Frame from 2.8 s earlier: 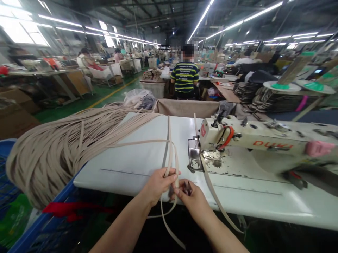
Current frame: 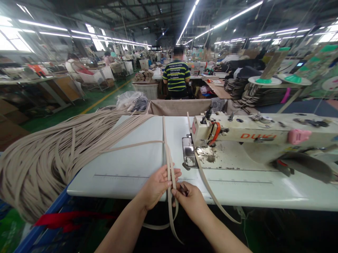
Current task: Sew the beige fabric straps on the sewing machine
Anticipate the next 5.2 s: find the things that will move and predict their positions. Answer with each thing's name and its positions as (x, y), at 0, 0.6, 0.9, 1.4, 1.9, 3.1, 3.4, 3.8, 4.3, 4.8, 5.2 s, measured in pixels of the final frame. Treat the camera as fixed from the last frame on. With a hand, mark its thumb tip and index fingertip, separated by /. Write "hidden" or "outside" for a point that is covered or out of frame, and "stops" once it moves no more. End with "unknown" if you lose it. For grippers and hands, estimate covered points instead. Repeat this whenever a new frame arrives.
small dark thread snips: (183, 188) (188, 184) (190, 182) (192, 183) (190, 185) (197, 197) (200, 201) (202, 206) (200, 208) (199, 208) (197, 209)
beige fabric strap: (169, 170) (168, 172) (167, 171) (168, 170) (167, 171) (162, 160) (165, 159) stops
beige fabric strap: (174, 185) (182, 182) (182, 181) (180, 182) (177, 183) (182, 195) (186, 198) (186, 204) (187, 205) (187, 203) (186, 199)
left hand: (175, 182)/(174, 165) (174, 188)/(174, 164) (174, 186)/(174, 166) (176, 181)/(174, 170) (177, 177)/(174, 171) (174, 167)/(171, 164) (178, 169)/(174, 167) stops
right hand: (172, 189)/(174, 192) (182, 182)/(177, 184) (180, 180)/(179, 184) (180, 183)/(181, 183) (177, 187)/(179, 187) (181, 203)/(182, 205) (186, 204)/(187, 209) (189, 217)/(184, 214) (185, 219)/(192, 221) (186, 219)/(191, 217) (187, 212)/(188, 211)

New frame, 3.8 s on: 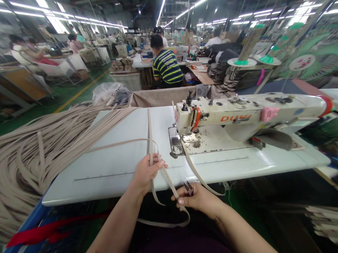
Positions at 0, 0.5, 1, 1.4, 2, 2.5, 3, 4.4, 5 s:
small dark thread snips: (189, 188) (188, 190) (187, 191) (185, 192) (181, 187) (184, 175) (181, 170) (180, 177) (180, 178)
beige fabric strap: (174, 190) (175, 191) (175, 189) (174, 186) (168, 183) (172, 175) (175, 177) (184, 187) (184, 187)
left hand: (166, 160)/(161, 156) (164, 161)/(161, 155) (163, 159)/(163, 154) (164, 161)/(163, 154) (167, 164)/(161, 159) (162, 167)/(164, 164) (152, 168)/(156, 176) (164, 181)/(168, 182) (164, 181)/(168, 182)
right hand: (177, 201)/(173, 199) (174, 203)/(181, 203) (176, 202)/(180, 200) (176, 196)/(177, 195) (172, 188)/(171, 189) (170, 178)/(173, 177) (170, 173)/(169, 173) (166, 184)/(169, 187) (167, 183)/(169, 186)

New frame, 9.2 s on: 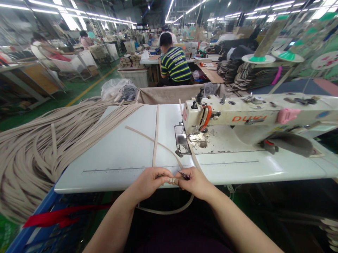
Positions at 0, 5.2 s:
beige fabric strap: (194, 160) (195, 151)
left hand: (171, 179)/(174, 181) (111, 155)/(115, 153)
right hand: (173, 181)/(176, 185) (197, 163)/(193, 151)

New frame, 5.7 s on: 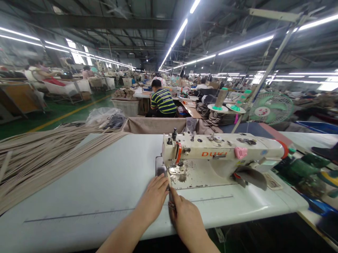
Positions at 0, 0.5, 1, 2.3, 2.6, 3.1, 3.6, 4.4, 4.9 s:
small dark thread snips: (172, 199) (195, 186) (194, 189) stops
beige fabric strap: (170, 184) (171, 193) (169, 188) (167, 172) (167, 169) (164, 155) (163, 155) (161, 153) (155, 150)
left hand: (166, 190)/(170, 180) (171, 193)/(171, 179) (171, 194)/(170, 179) (169, 193)/(170, 179) (167, 192)/(170, 180) (166, 185)/(169, 175) (163, 181)/(168, 175) (167, 164)/(171, 162) (166, 166)/(169, 162)
right hand: (175, 205)/(171, 189) (194, 186)/(191, 179) (192, 186)/(191, 181) (193, 188)/(191, 182) stops

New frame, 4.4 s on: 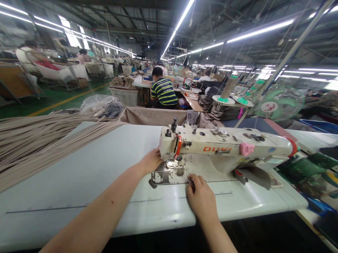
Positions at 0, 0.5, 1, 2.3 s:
beige fabric strap: (160, 145) (153, 142) (149, 148) (135, 188)
left hand: (165, 157)/(169, 155) (164, 159)/(167, 155) (161, 163)/(162, 165) (169, 195)/(169, 179)

